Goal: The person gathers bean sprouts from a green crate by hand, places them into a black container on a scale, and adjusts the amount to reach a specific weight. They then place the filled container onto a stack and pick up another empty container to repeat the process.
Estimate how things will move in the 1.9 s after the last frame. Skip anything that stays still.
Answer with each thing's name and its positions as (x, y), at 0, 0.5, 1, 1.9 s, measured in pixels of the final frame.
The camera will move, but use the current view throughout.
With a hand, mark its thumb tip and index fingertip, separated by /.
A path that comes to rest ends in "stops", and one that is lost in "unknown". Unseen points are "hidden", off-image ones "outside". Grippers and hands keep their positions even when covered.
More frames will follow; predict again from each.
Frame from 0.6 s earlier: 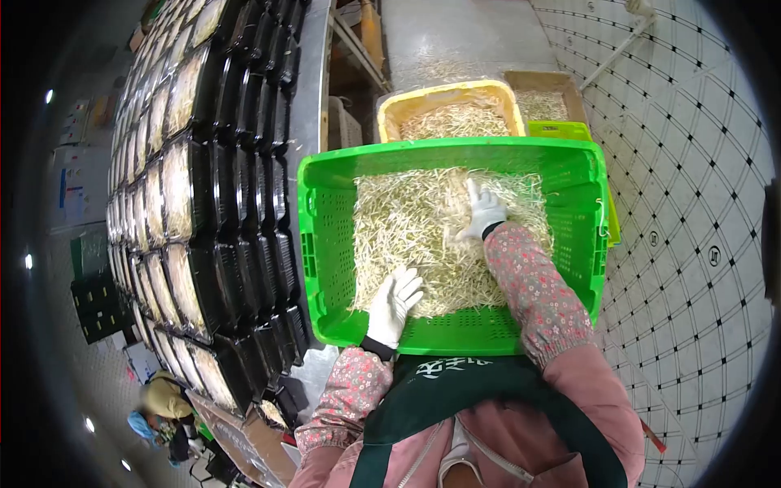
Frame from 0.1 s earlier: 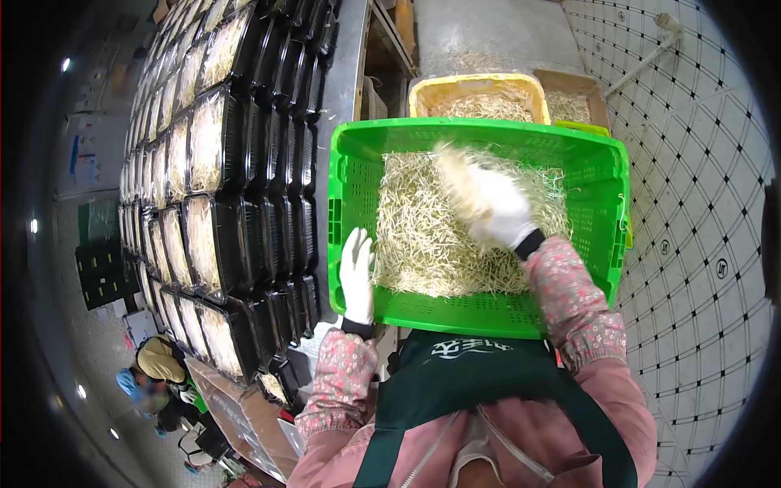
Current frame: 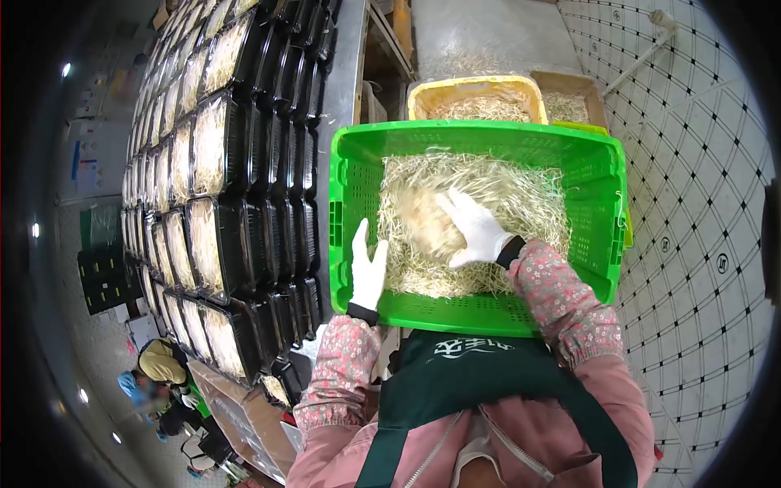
clump of bean sprouts: (428, 222) (441, 248) (444, 227) (486, 193)
left hand: (382, 245)/(365, 222) (427, 290)/(434, 268) (441, 250)/(422, 207) (414, 285)/(419, 256)
right hand: (454, 251)/(447, 195) (468, 288)/(457, 262) (453, 240)/(458, 197) (485, 204)/(490, 187)

